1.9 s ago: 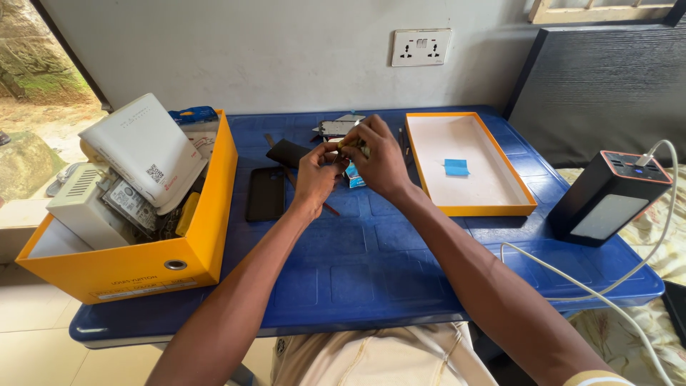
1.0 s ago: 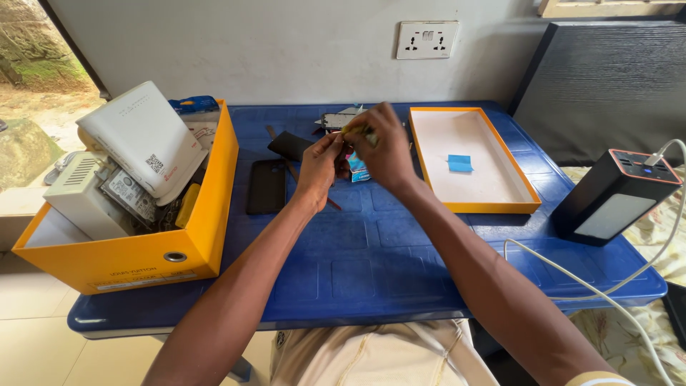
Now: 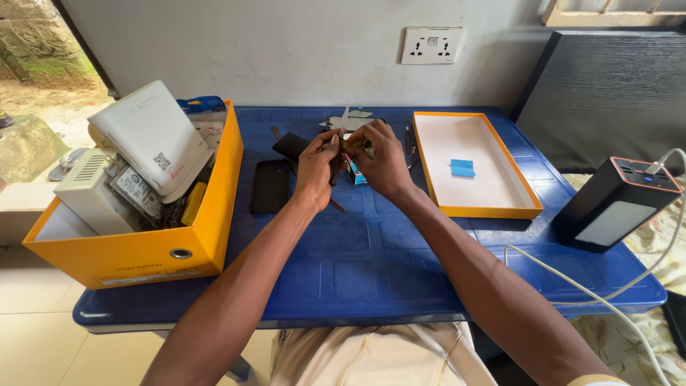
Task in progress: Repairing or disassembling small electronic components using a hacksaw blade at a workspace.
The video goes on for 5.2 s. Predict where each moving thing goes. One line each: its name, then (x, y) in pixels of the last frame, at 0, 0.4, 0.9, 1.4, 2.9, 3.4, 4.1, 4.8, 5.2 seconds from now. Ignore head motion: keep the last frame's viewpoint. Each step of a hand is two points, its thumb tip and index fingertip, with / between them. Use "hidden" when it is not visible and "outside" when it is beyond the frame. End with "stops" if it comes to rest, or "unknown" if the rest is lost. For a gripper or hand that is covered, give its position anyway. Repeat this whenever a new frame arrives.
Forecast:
crumpled yellow-green patterned rag: (360, 148) (357, 149) (361, 149) (357, 154) (357, 151) (354, 155) (350, 164) (348, 170) (358, 156)
right hand: (347, 149)/(351, 140) (346, 153)/(350, 144) (350, 152)/(353, 143) (343, 154)/(351, 145) (346, 155)/(350, 147) (342, 155)/(349, 147) (340, 169)/(341, 158) (336, 172)/(336, 162) (344, 163)/(344, 154)

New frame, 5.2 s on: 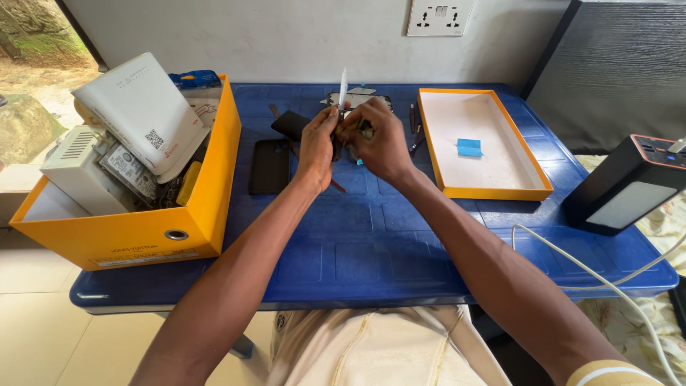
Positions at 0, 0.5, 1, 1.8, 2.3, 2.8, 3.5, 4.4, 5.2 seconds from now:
folding pocket knife with dark handle: (341, 109) (328, 108) (353, 98) (356, 98) (351, 96) (363, 100) (355, 101) (363, 99) (366, 101)
crumpled yellow-green patterned rag: (359, 130) (346, 146) (367, 123) (372, 127) (366, 132) (377, 119) (367, 134) (376, 121) (379, 120)
left hand: (333, 108)/(348, 105) (320, 106)/(335, 101) (349, 99)/(359, 95) (351, 100)/(360, 98) (349, 101)/(357, 98) (355, 104)/(368, 101) (348, 103)/(354, 93) (354, 102)/(367, 100) (355, 105)/(366, 105)
right hand: (344, 137)/(345, 128) (334, 154)/(333, 143) (354, 123)/(358, 114) (359, 132)/(364, 120) (357, 133)/(362, 122) (365, 114)/(373, 107) (352, 139)/(357, 130) (369, 108)/(378, 106) (369, 111)/(378, 107)

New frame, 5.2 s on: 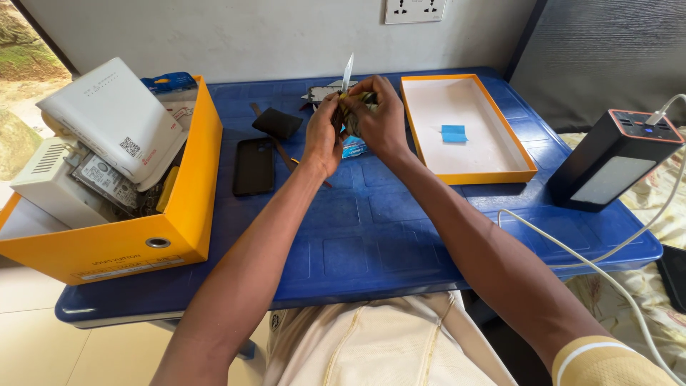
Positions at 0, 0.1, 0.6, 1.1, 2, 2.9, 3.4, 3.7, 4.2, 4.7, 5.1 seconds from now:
folding pocket knife with dark handle: (343, 91) (343, 90) (322, 95) (331, 89) (334, 91) (321, 89) (333, 93) (319, 94) (337, 93) (314, 90) (335, 94)
crumpled yellow-green patterned rag: (356, 110) (355, 114) (340, 124) (344, 116) (348, 123) (343, 135) (351, 119) (342, 133) (355, 115) (340, 142) (354, 119)
left hand: (331, 97)/(343, 95) (332, 96)/(345, 94) (308, 78)/(336, 86) (319, 87)/(340, 88) (324, 91)/(344, 93) (309, 84)/(332, 85) (324, 89)/(350, 91) (304, 79)/(342, 79) (327, 87)/(349, 95) (303, 81)/(339, 74) (323, 89)/(347, 96)
right hand: (345, 101)/(354, 97) (348, 96)/(356, 94) (326, 124)/(334, 112) (332, 119)/(339, 109) (337, 107)/(345, 104) (326, 130)/(338, 119) (339, 102)/(349, 99) (326, 129)/(338, 118) (342, 101)/(352, 96) (325, 138)/(335, 127) (338, 104)/(348, 99)

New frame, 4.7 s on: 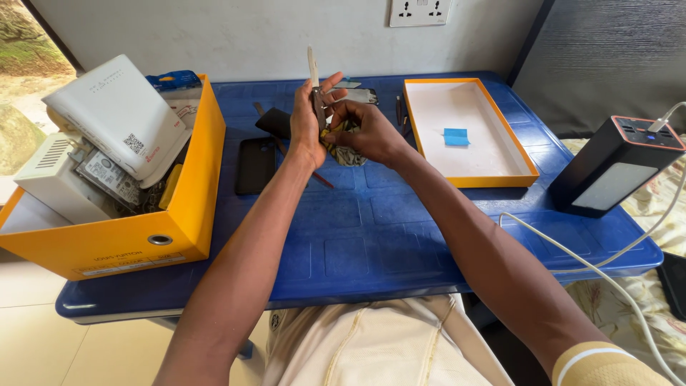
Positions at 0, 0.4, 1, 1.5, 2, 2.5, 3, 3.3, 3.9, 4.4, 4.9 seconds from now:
folding pocket knife with dark handle: (316, 91) (337, 95) (312, 93) (341, 87) (348, 89) (348, 87) (357, 100) (364, 112) (344, 107) (330, 118) (343, 118)
crumpled yellow-green patterned rag: (342, 143) (356, 120) (340, 142) (360, 117) (362, 114) (365, 108) (372, 107) (403, 84) (360, 109) (347, 118) (370, 100)
left hand: (305, 82)/(342, 75) (325, 90)/(349, 97) (300, 90)/(340, 78) (334, 90)/(358, 97) (332, 91)/(351, 116) (331, 84)/(343, 105) (351, 95)/(348, 131) (360, 103)/(359, 105) (338, 86)/(343, 111) (329, 85)/(336, 108) (347, 88)/(352, 110)
right hand: (327, 139)/(337, 128) (341, 105)/(350, 100) (324, 138)/(335, 127) (346, 99)/(359, 95) (347, 97)/(362, 93) (355, 88)/(365, 87) (361, 90)/(385, 67) (402, 62)/(428, 56) (347, 96)/(361, 92) (331, 115)/(345, 107) (358, 93)/(370, 87)

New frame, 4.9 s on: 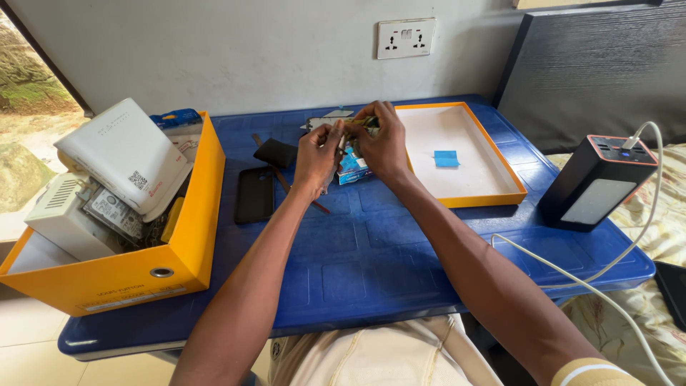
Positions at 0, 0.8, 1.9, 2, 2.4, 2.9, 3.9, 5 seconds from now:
folding pocket knife with dark handle: (338, 148) (311, 139) (323, 123) (318, 126) (302, 130) (317, 135) (305, 131) (313, 127)
crumpled yellow-green patterned rag: (362, 131) (332, 169) (337, 154) (334, 158) (330, 170) (337, 163) (334, 171) (331, 165)
left hand: (340, 121)/(346, 140) (307, 117)/(310, 129) (320, 113)/(322, 123) (315, 112)/(317, 122) (294, 109)/(294, 120) (310, 115)/(312, 126) (296, 111)/(298, 116) (309, 115)/(315, 114)
right hand: (351, 124)/(361, 119) (316, 161)/(327, 153) (324, 142)/(336, 136) (322, 145)/(333, 137) (311, 166)/(321, 158) (320, 149)/(328, 144) (313, 167)/(324, 159) (313, 157)/(323, 151)

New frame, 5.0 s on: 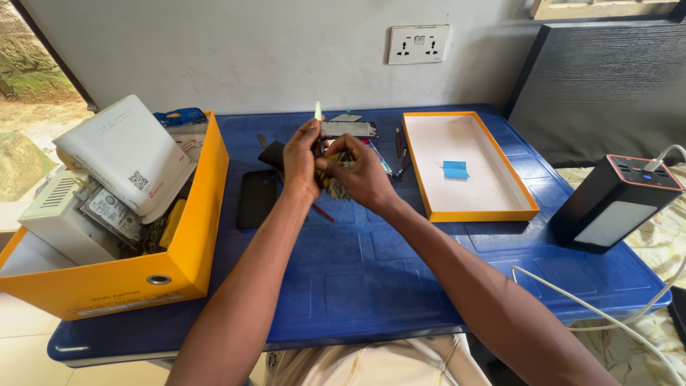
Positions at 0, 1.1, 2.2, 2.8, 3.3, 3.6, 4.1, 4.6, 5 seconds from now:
folding pocket knife with dark handle: (318, 134) (330, 133) (331, 129) (357, 128) (364, 149) (360, 145) (347, 137) (333, 129) (329, 138)
crumpled yellow-green patterned rag: (337, 175) (340, 169) (340, 166) (369, 139) (384, 131) (382, 132) (382, 135) (369, 151) (351, 175)
left hand: (315, 122)/(322, 121) (325, 124)/(337, 124) (318, 117)/(333, 124) (348, 126)/(352, 136) (361, 133)/(364, 157) (368, 143)/(371, 149) (356, 140)/(355, 133) (328, 123)/(334, 116) (324, 120)/(329, 112)
right hand: (318, 166)/(329, 161) (324, 157)/(336, 152) (325, 153)/(337, 149) (359, 123)/(371, 123) (378, 112)/(390, 102) (383, 106)/(384, 109) (376, 113)/(380, 115) (360, 129)/(364, 133) (337, 156)/(341, 155)

